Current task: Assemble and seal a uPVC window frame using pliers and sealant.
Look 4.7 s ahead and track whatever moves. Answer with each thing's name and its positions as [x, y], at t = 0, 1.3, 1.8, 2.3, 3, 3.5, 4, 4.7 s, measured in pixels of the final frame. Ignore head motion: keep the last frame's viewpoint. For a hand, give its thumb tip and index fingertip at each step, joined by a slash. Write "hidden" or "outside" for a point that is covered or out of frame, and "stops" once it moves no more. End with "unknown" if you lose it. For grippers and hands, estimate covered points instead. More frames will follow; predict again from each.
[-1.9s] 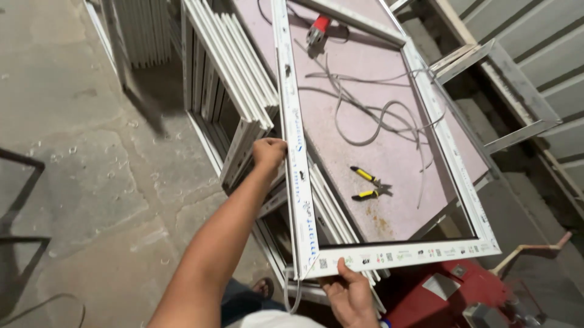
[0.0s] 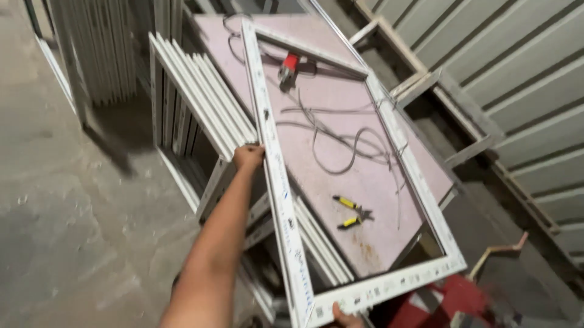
white uPVC window frame: [338, 164] [355, 169] [357, 167] [356, 168] [328, 101] [337, 103] [371, 134] [367, 145]
yellow and black pliers: [353, 213] [353, 213] [353, 213] [353, 213] [353, 213] [362, 187] outside outside
left hand: [265, 146]/[261, 152] [290, 276]/[283, 276] [290, 282]/[283, 284] [283, 211]/[301, 215] [296, 199]/[313, 214] [305, 165]/[320, 177] [335, 130]/[338, 154] [327, 138]/[330, 163]
right hand: [348, 316]/[345, 304] [328, 265]/[322, 256] [324, 262]/[316, 258] [338, 268]/[330, 261] [325, 160]/[354, 190] [354, 192]/[359, 189] outside outside

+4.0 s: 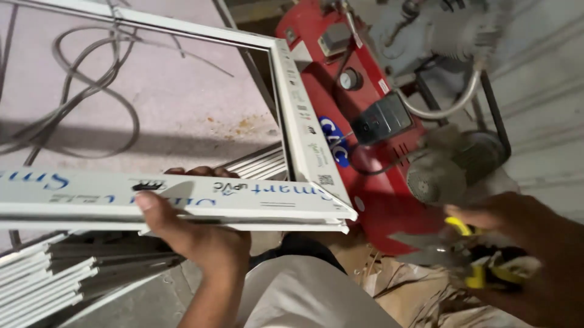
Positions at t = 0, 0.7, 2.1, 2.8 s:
white uPVC window frame: [155, 123] [175, 132] [189, 129] [116, 124]
yellow and black pliers: [461, 251] [416, 242] [412, 245] [359, 147]
left hand: [143, 199]/[185, 178] [160, 217]/[196, 188] [160, 215]/[197, 188] [171, 223]/[198, 203]
right hand: [498, 292]/[481, 213] [431, 274]/[413, 214] [431, 293]/[412, 231] [350, 170]/[347, 158]

